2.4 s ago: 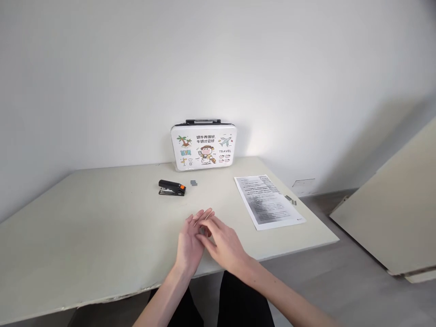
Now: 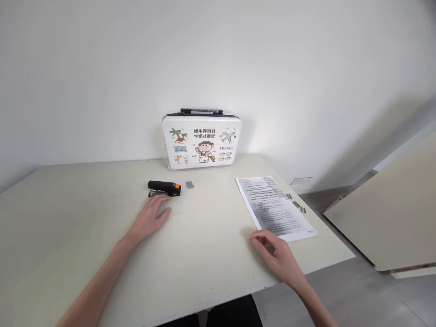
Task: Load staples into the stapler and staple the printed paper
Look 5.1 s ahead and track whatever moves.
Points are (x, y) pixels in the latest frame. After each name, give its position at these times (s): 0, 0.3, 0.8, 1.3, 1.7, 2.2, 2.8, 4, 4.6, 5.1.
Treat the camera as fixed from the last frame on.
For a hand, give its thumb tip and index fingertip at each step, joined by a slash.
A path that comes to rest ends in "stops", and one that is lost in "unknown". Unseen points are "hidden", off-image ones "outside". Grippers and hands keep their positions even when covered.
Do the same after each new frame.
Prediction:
black stapler with orange button: (164, 188) (164, 188) (164, 188) (164, 188) (164, 188) (164, 188) (164, 188) (165, 189) (228, 215) (227, 215)
printed paper sheets: (272, 206) (272, 206) (271, 208) (270, 211) (232, 243) (172, 259) (162, 264) (163, 260) stops
left hand: (172, 210)/(171, 201) (172, 211)/(174, 203) (169, 211)/(172, 204) (169, 212)/(173, 204) (171, 211)/(173, 204) (171, 218)/(171, 208) (167, 215)/(168, 211) (162, 190)/(162, 185) (226, 218)/(226, 212) (219, 222)/(214, 213)
right hand: (255, 240)/(251, 243) (255, 239)/(251, 243) (267, 231)/(263, 221) (271, 235)/(268, 218) (230, 279)/(229, 250) (155, 301)/(163, 267) (197, 219)/(196, 227) (220, 194)/(218, 201) (232, 186)/(228, 190) (226, 193)/(225, 195)

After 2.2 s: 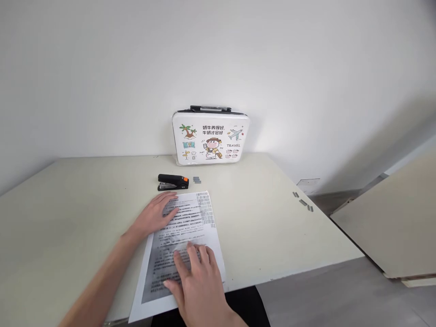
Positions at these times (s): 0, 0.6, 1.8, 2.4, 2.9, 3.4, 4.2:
black stapler with orange button: (173, 182) (173, 182) (175, 181) (237, 208) stops
printed paper sheets: (180, 247) (171, 251) (171, 246) stops
left hand: (179, 209)/(179, 199) (176, 206)/(176, 202) (172, 181)/(170, 178) (233, 210)/(233, 204) (225, 214)/(221, 205) (221, 215)/(218, 214) (199, 185)/(201, 184)
right hand: (165, 282)/(173, 253) (205, 209)/(204, 217) (227, 187)/(225, 195) (239, 180)/(235, 184) (233, 186)/(232, 189) (235, 185)/(231, 192) (235, 185)/(230, 192)

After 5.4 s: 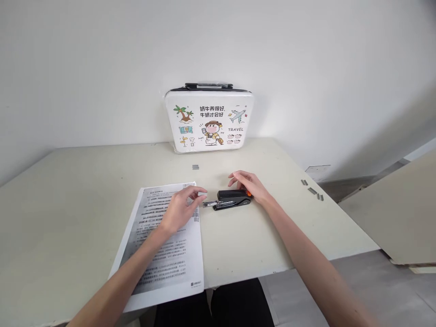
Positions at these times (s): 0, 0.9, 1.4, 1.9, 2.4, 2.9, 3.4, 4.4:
black stapler with orange button: (233, 198) (233, 199) (233, 199) (233, 198) (233, 198) (233, 199) (228, 206) (222, 215)
printed paper sheets: (163, 240) (163, 240) (163, 240) (163, 240) (163, 240) (163, 240) (163, 240) (156, 249)
small silver staple strip: (202, 193) (209, 202) (209, 202) (209, 203) (210, 203) (208, 205) hidden hidden
left hand: (205, 196)/(206, 195) (212, 203)/(212, 203) (213, 204)/(212, 203) (213, 204)/(212, 203) (213, 204)/(212, 203) (211, 212)/(211, 205) (217, 225)/(215, 216) outside/(176, 249)
right hand: (234, 173)/(229, 181) (233, 175)/(229, 182) (233, 175)/(229, 182) (232, 175)/(229, 182) (232, 176)/(229, 182) (234, 174)/(230, 180) (233, 173)/(224, 183) (218, 196)/(218, 205)

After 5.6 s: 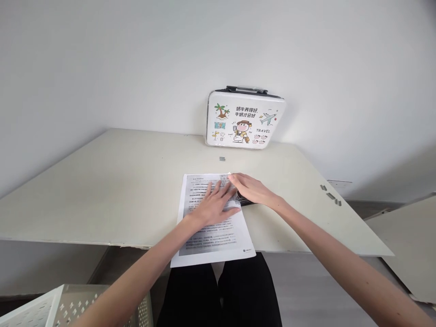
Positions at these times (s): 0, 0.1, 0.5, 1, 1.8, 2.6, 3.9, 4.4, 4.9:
black stapler with orange button: (245, 200) (245, 200) (243, 201) (242, 202) (260, 192) (255, 200) (300, 193) (272, 191) (226, 172)
printed paper sheets: (211, 216) (211, 217) (212, 217) (212, 217) (213, 216) (197, 215) (297, 180) (292, 185) (292, 185)
left hand: (241, 210)/(238, 189) (241, 209)/(239, 190) (241, 209)/(239, 188) (241, 209)/(240, 187) (241, 207)/(236, 186) (219, 211)/(221, 190) (279, 193)/(281, 178) (237, 174)/(236, 174) (207, 161)/(209, 166)
right hand: (230, 175)/(227, 181) (230, 176)/(227, 182) (227, 179)/(226, 184) (227, 180)/(226, 185) (225, 185)/(224, 180) (255, 204)/(254, 196) (304, 200)/(308, 194) (276, 195)/(277, 192) (228, 176)/(229, 172)

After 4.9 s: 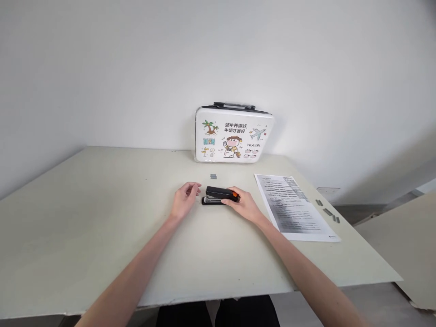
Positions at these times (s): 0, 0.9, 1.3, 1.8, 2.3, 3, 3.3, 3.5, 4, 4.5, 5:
black stapler with orange button: (221, 195) (220, 196) (223, 195) (220, 198) (226, 189) (222, 192) (198, 180) (189, 175) (192, 173) stops
left hand: (199, 185)/(201, 189) (190, 179)/(193, 184) (185, 178)/(194, 183) (194, 184)/(204, 188) (194, 183)/(198, 183) (196, 184)/(198, 181) (188, 181)/(187, 187) (184, 181)/(188, 183) (202, 183)/(215, 190) stops
right hand: (223, 200)/(224, 194) (234, 188)/(228, 192) (230, 200)/(229, 196) (231, 201)/(223, 205) (238, 197)/(235, 193) (224, 197)/(230, 194) (201, 186)/(204, 181) (194, 178)/(195, 173) (203, 204)/(201, 204) (308, 196)/(305, 196) (314, 214)/(311, 206)

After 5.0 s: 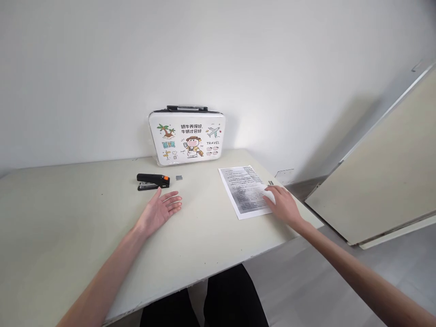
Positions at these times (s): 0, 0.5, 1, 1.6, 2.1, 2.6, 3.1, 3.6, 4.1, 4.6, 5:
black stapler with orange button: (153, 182) (153, 182) (153, 182) (153, 182) (153, 182) (170, 182) (188, 183) (225, 205) stops
printed paper sheets: (246, 190) (249, 188) (228, 208) (178, 241) (161, 247) stops
left hand: (164, 188)/(178, 193) (163, 188)/(176, 191) (175, 220)/(176, 217) (156, 249)/(158, 225) (150, 223)/(155, 203) unknown
right hand: (266, 196)/(264, 191) (257, 216)/(255, 202) (236, 246)/(234, 227) (239, 221)/(236, 209) (241, 217)/(237, 206) (242, 215)/(238, 205) (245, 214)/(239, 207) (239, 195)/(235, 198) (237, 198)/(233, 201) (231, 211)/(230, 199) (231, 211)/(232, 201)

